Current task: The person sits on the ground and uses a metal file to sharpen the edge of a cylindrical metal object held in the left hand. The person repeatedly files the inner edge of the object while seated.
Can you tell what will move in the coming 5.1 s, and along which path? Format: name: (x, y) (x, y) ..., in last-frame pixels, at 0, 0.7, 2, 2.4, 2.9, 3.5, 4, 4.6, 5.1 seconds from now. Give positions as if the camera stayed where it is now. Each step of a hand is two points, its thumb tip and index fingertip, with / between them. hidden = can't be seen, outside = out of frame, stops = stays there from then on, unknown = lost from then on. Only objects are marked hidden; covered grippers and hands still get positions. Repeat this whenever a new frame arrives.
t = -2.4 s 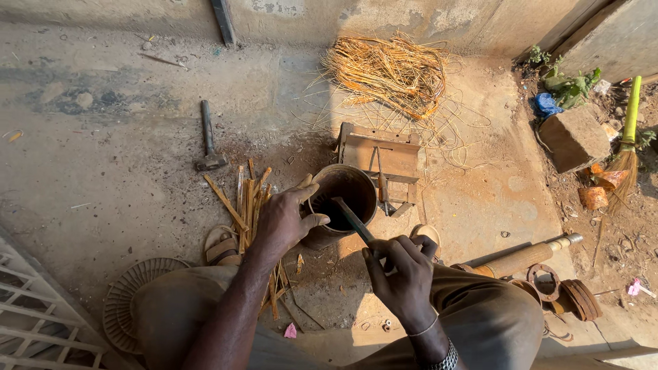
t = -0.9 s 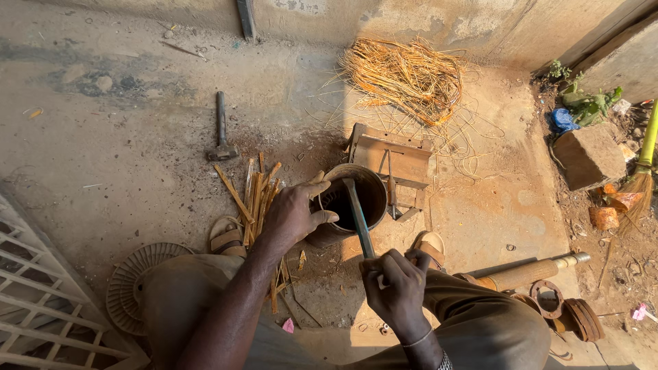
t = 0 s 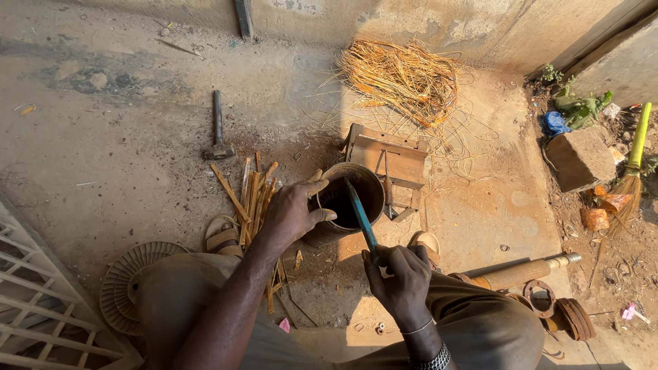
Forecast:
long blue metal file: (363, 221) (365, 234) (358, 219) (366, 236) (357, 224) (363, 228) (356, 217) stops
right hand: (365, 256)/(377, 256) (373, 254)/(387, 258) (367, 249)/(373, 243) (372, 257)/(378, 253) (366, 250)/(371, 242) (366, 250)/(371, 242) (361, 250)/(364, 240) (365, 244)/(371, 236) (361, 259)/(370, 261)

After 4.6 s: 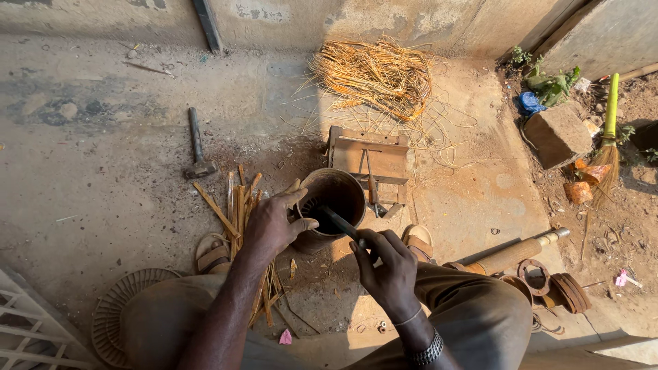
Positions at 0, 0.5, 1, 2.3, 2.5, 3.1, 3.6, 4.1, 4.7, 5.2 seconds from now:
long blue metal file: (344, 227) (344, 224) (343, 226) (344, 229) (339, 224) (346, 229) (344, 220) (326, 213) (339, 228) (343, 221)
left hand: (316, 226)/(302, 191) (318, 226)/(303, 189) (317, 225)/(303, 191) (316, 226)/(301, 190) (316, 227)/(302, 191) (316, 228)/(301, 191) (318, 226)/(304, 192) (293, 212)/(276, 181) (287, 217)/(271, 183) (314, 229)/(301, 192)
right hand: (353, 247)/(358, 237) (351, 261)/(361, 263) (352, 253)/(367, 267) (357, 244)/(371, 258) (355, 243)/(366, 254) (360, 239)/(374, 255) (361, 236)/(375, 247) (319, 240)/(327, 240) (332, 254)/(341, 248) (354, 252)/(362, 239)

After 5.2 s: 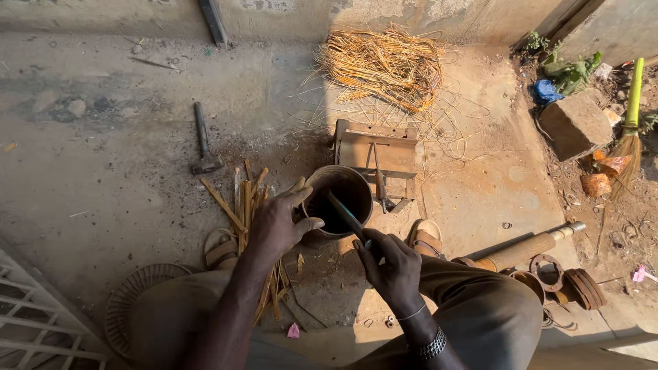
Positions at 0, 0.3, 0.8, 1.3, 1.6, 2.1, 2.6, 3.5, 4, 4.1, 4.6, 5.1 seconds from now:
long blue metal file: (350, 219) (350, 219) (349, 222) (354, 232) (353, 224) (355, 232) (353, 233) (350, 223) (350, 229) (349, 231) (349, 226) (348, 220)
right hand: (361, 249)/(368, 237) (362, 250)/(367, 240) (364, 250)/(373, 254) (366, 253)/(378, 262) (367, 248)/(375, 263) (364, 250)/(374, 263) (360, 256)/(373, 274) (354, 265)/(372, 278) (357, 269)/(374, 281) (357, 270)/(371, 277) (358, 266)/(370, 275) (361, 259)/(374, 269)

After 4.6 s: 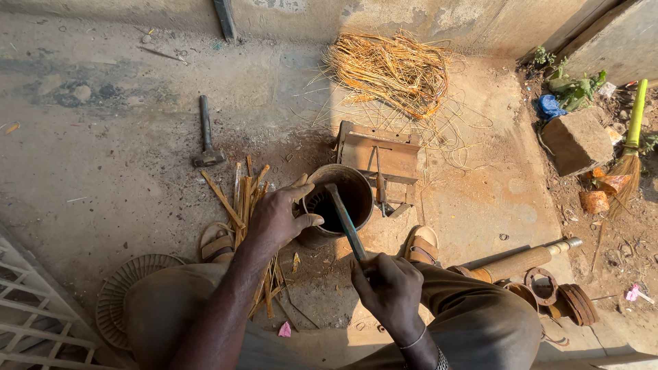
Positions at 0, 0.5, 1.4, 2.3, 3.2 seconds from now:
right hand: (355, 267)/(367, 276) (358, 260)/(370, 270) (363, 267)/(378, 282) (361, 272)/(375, 286) (361, 272)/(374, 286)

